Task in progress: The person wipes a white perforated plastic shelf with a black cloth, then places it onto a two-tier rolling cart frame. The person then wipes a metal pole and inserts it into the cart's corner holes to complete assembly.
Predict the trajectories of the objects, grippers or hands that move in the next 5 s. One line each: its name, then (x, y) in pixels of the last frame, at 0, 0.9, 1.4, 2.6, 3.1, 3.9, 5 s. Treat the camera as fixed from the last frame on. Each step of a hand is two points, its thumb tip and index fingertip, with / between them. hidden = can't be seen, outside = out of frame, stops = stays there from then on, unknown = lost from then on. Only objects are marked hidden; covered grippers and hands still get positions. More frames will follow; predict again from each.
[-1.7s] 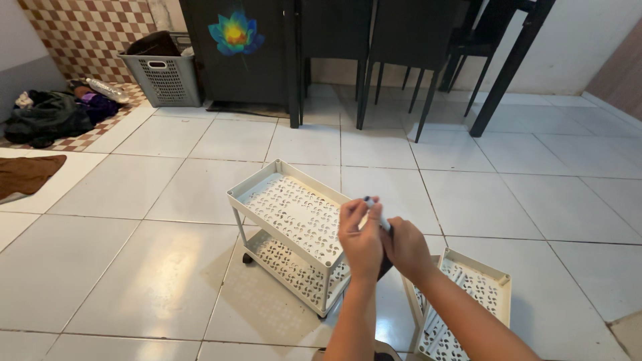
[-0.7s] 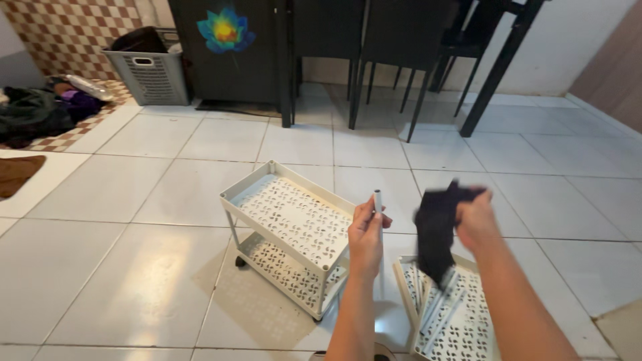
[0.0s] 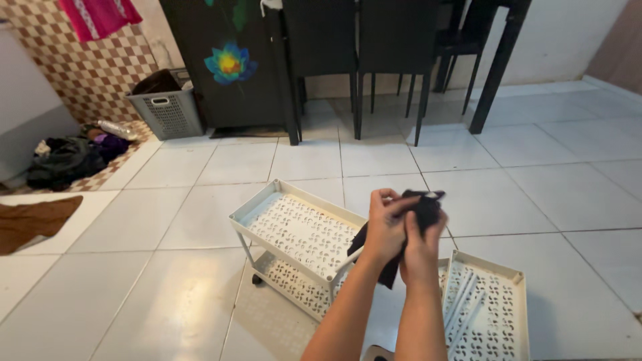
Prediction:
white metal pole: (376, 244) (398, 230) (387, 239) (371, 237) (386, 277) (421, 239) (397, 255)
black cloth: (406, 229) (407, 249) (398, 238) (432, 247) (445, 248) (425, 246) (407, 250)
left hand: (409, 218)/(414, 203) (409, 224)/(415, 209) (396, 213)/(388, 201) (392, 222)/(390, 203) (436, 251)/(428, 249) (423, 226)/(422, 230) (400, 221)/(403, 218)
right hand: (411, 220)/(427, 210) (415, 218)/(424, 204) (381, 228)/(396, 216) (459, 235)/(449, 228) (460, 232)/(455, 224) (445, 218)/(438, 210) (398, 228)/(401, 217)

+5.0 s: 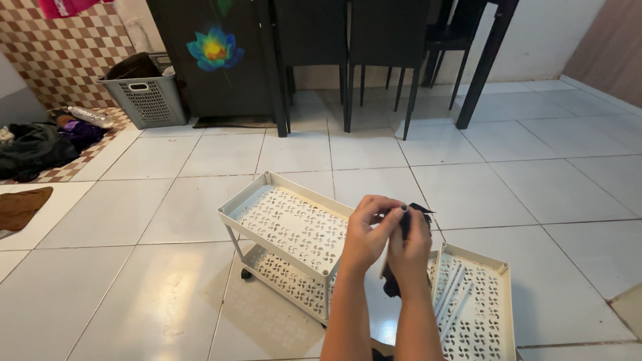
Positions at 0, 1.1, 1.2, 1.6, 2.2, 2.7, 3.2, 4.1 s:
white metal pole: (393, 246) (359, 216) (341, 210) (376, 252) (379, 245) (388, 243) (392, 231) (367, 221)
black cloth: (403, 241) (389, 259) (392, 275) (411, 201) (425, 243) (395, 241) (384, 247) (397, 251)
left hand: (398, 212)/(400, 208) (313, 196)/(313, 189) (291, 201)/(293, 194) (410, 215)/(408, 206) (396, 215)/(398, 202) (398, 218)/(401, 202) (400, 216)/(390, 211) (340, 199)/(334, 195)
right hand: (395, 219)/(398, 207) (387, 233)/(392, 224) (405, 232)/(412, 225) (428, 215)/(430, 199) (466, 211)/(458, 200) (405, 213)/(410, 192) (383, 218)/(384, 208) (366, 228)/(372, 221)

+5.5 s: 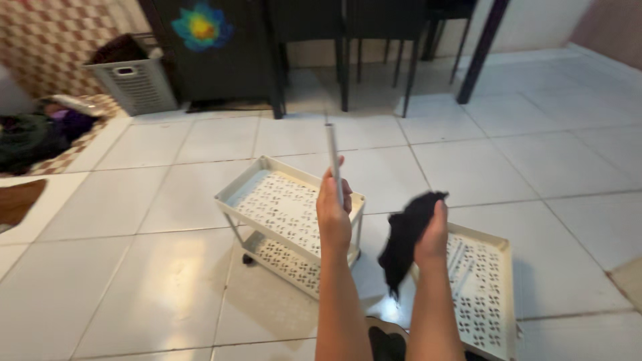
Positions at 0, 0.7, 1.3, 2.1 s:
white metal pole: (337, 183) (378, 244) (373, 242) hidden
black cloth: (407, 235) (422, 233) (442, 240) (396, 221)
left hand: (332, 181)/(344, 166) (418, 220)/(411, 187) (401, 232)/(395, 216) (384, 201)/(380, 192)
right hand: (441, 202)/(429, 196) (447, 191)/(453, 177) (503, 205)/(509, 202) (394, 198)/(394, 196)

